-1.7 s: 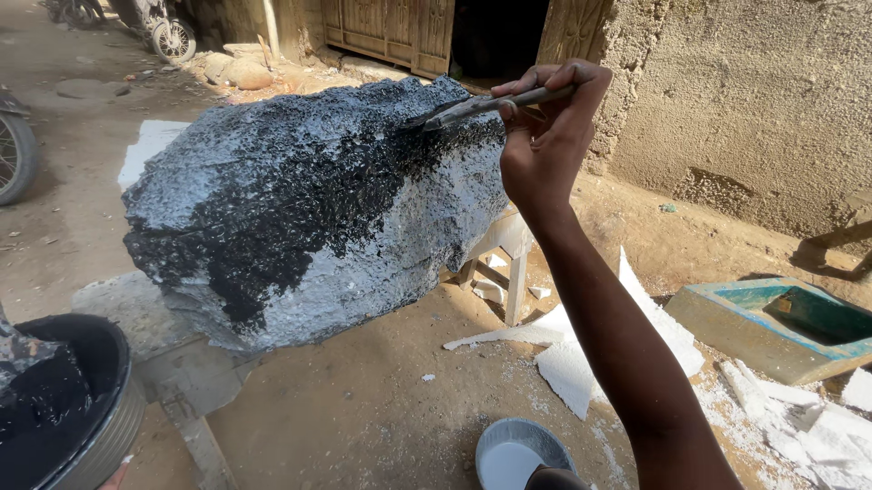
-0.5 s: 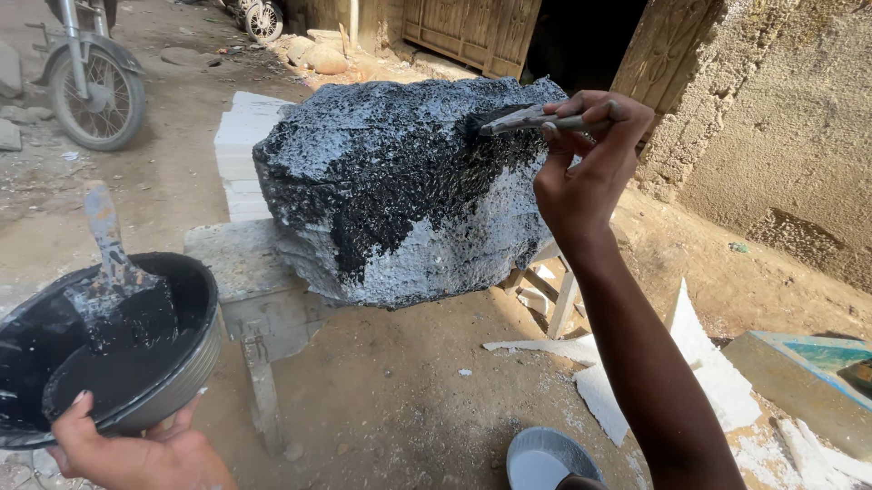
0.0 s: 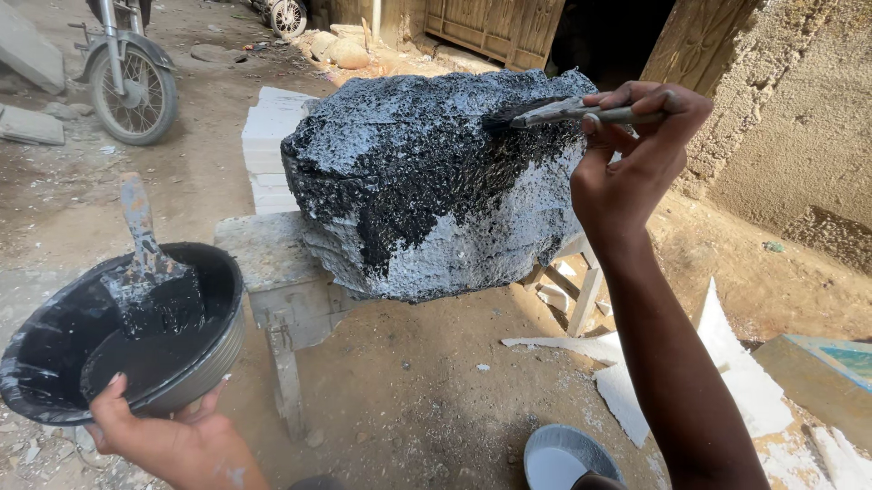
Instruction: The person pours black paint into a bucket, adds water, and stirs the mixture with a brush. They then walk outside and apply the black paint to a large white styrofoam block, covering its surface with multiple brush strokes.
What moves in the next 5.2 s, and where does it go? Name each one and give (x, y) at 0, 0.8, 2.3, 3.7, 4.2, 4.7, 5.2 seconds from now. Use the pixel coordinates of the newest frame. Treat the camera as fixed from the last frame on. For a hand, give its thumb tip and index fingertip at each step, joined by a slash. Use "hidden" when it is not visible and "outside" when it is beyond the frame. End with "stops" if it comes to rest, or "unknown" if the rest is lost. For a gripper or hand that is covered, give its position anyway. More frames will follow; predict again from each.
grey-handled paintbrush: (572, 113) (679, 163) (459, 129) (415, 278) (381, 305) (335, 312) (330, 269)
black plastic paint bowl: (125, 335) (148, 331) (144, 331) (104, 347) (108, 348) (108, 347) (117, 341)
wide paintbrush with orange and grey handle: (149, 260) (160, 259) (160, 262) (118, 273) (111, 276) (111, 274) (118, 270)
left hand: (114, 379)/(87, 394) (123, 377)/(117, 365) (134, 377)/(107, 388) (100, 395)/(62, 414) (111, 399)/(72, 423) (116, 402)/(65, 426) (129, 396)/(79, 422)
right hand: (601, 117)/(630, 104) (715, 179)/(794, 210) (504, 125)/(518, 102) (440, 306)/(469, 341) (395, 329)/(402, 367) (325, 364)/(323, 380) (312, 339)/(295, 347)

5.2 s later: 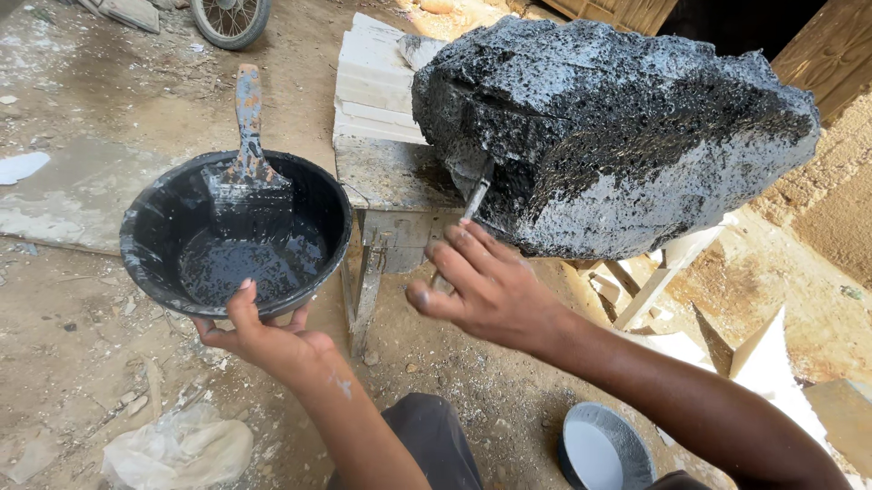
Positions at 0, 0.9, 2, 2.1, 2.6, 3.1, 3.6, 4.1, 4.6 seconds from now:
grey-handled paintbrush: (470, 211) (457, 183) (475, 196) (482, 195) (476, 193) (462, 165) (476, 164) (479, 172) (490, 196)
left hand: (247, 291)/(191, 303) (258, 286)/(202, 301) (261, 292)/(208, 304) (261, 291)/(208, 303) (259, 278)/(202, 297) (257, 284)/(198, 300) stops
right hand: (432, 279)/(423, 283) (422, 238)/(404, 235) (433, 244)/(422, 237) (437, 245)/(426, 236) (433, 228)/(419, 220) (424, 210)/(410, 198) (435, 208)/(425, 197) (432, 214)/(428, 202) (438, 232)/(430, 218)

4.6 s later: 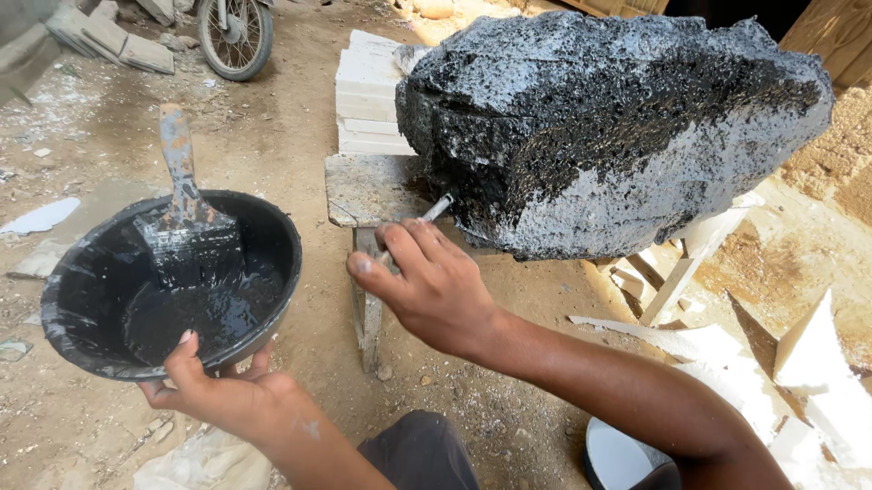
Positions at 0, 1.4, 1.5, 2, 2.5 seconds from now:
grey-handled paintbrush: (425, 219) (418, 232) (433, 226) (430, 239) (425, 225)
right hand: (374, 262)/(359, 250) (375, 297)/(347, 287) (376, 301)/(348, 289) (385, 291)/(359, 286) (376, 282)/(346, 275)

